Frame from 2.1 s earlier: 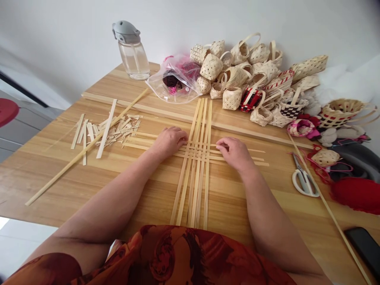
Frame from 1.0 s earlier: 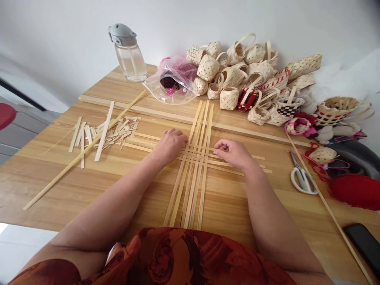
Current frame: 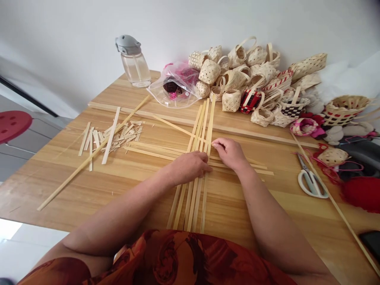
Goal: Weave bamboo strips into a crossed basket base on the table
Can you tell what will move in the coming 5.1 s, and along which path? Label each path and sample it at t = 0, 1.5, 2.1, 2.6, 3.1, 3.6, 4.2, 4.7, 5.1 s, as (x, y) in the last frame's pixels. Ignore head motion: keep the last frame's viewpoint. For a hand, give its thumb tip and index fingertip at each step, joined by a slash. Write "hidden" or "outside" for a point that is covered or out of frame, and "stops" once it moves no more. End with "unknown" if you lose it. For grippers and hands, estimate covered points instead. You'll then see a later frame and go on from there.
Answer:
thin bamboo strip: (205, 141) (203, 145) (200, 143) (201, 145) (200, 148) (202, 150) stops
left hand: (201, 171)/(211, 174) (184, 138)/(186, 138) (186, 137)/(186, 141) (189, 141)/(185, 142) (192, 145)/(186, 143) (193, 146)/(188, 145) (191, 145)/(189, 145) (189, 145)/(189, 144) (188, 145)/(187, 147)
right hand: (215, 144)/(211, 146) (215, 147)/(217, 151) (216, 145)/(215, 149) (213, 148)/(210, 150) (213, 148)/(210, 151) (215, 151)/(214, 154) stops

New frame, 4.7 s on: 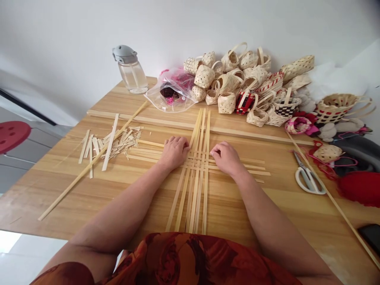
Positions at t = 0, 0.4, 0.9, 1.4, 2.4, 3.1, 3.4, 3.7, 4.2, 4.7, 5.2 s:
left hand: (188, 148)/(187, 147) (187, 148)/(186, 150) (202, 163)/(196, 155) (203, 162)/(194, 152) (197, 151)/(194, 150) (190, 162)/(186, 157) (192, 163)/(189, 158) (192, 162)/(189, 157) (193, 162)/(192, 158) (181, 160)/(183, 151) (183, 150)/(181, 141)
right hand: (213, 152)/(214, 157) (212, 153)/(213, 158) (211, 154)/(210, 158) (205, 158)/(205, 154) stops

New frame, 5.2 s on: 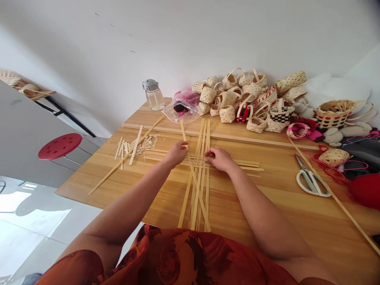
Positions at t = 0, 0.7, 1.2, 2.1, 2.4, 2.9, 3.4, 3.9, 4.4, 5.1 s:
left hand: (188, 151)/(188, 144) (194, 153)/(196, 146) (192, 154)/(193, 148) (190, 155)/(191, 151) (191, 157)/(194, 151) (199, 149)/(196, 146) (199, 149)/(197, 145) (200, 150)/(200, 143) (200, 150)/(201, 145) (204, 150)/(204, 143)
right hand: (206, 160)/(206, 156) (206, 160)/(206, 156) (205, 160)/(206, 157) (206, 160)/(206, 157) (206, 160)/(206, 157) (214, 148)/(213, 145) (209, 149)/(212, 141) (209, 148)/(210, 147) stops

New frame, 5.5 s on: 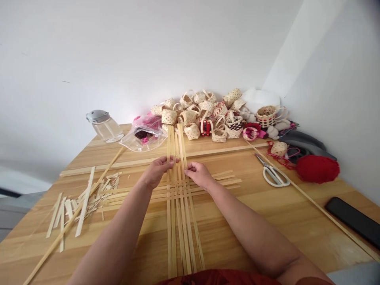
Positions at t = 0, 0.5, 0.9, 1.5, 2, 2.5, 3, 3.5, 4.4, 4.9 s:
long bamboo strip: (294, 185) (294, 185) (294, 185) (292, 186) (266, 182) (186, 163) (191, 171) (185, 174) stops
left hand: (177, 162)/(178, 159) (184, 162)/(179, 161) (181, 162)/(176, 163) (180, 163)/(176, 165) (179, 163)/(178, 163) (180, 163)/(179, 165) (178, 164)/(177, 164) (179, 162)/(178, 163) (176, 168)/(173, 157) (176, 183)/(176, 175)
right hand: (184, 172)/(185, 171) (183, 172)/(183, 172) (223, 153)/(221, 154) (290, 183)/(291, 187) (267, 180)/(268, 181) (189, 162)/(189, 164) (200, 170)/(204, 172) (189, 171)/(190, 173) (190, 174)/(193, 175) (190, 174)/(192, 176)

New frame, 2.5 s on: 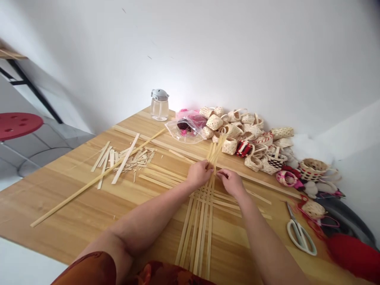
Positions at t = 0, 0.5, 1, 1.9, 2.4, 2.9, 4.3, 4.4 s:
long bamboo strip: (218, 173) (218, 182) (213, 182) (213, 184) (212, 184) (208, 182) stops
left hand: (212, 170)/(211, 171) (209, 169)/(208, 169) (211, 169)/(209, 168) (206, 172)/(206, 160) (199, 185)/(202, 178) (199, 184)/(200, 179) stops
right hand: (219, 173)/(217, 174) (226, 186)/(227, 189) (217, 181)/(215, 183) (216, 184)/(217, 187) (216, 184)/(216, 186) (217, 185)/(215, 186) (215, 186)/(216, 188) (213, 184)/(215, 181)

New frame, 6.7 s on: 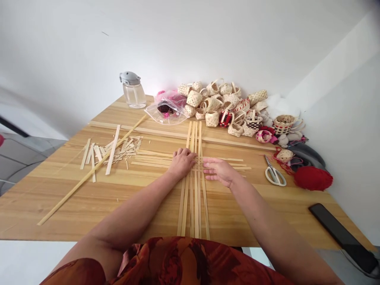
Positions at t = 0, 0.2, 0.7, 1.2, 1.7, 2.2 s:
left hand: (195, 162)/(197, 156) (195, 162)/(196, 156) (195, 162)/(196, 154) (200, 169)/(195, 158) stops
right hand: (205, 165)/(202, 161) (206, 164)/(202, 161) (205, 161)/(203, 159) (197, 150)/(200, 150) (197, 153)/(201, 154) (197, 152)/(200, 155)

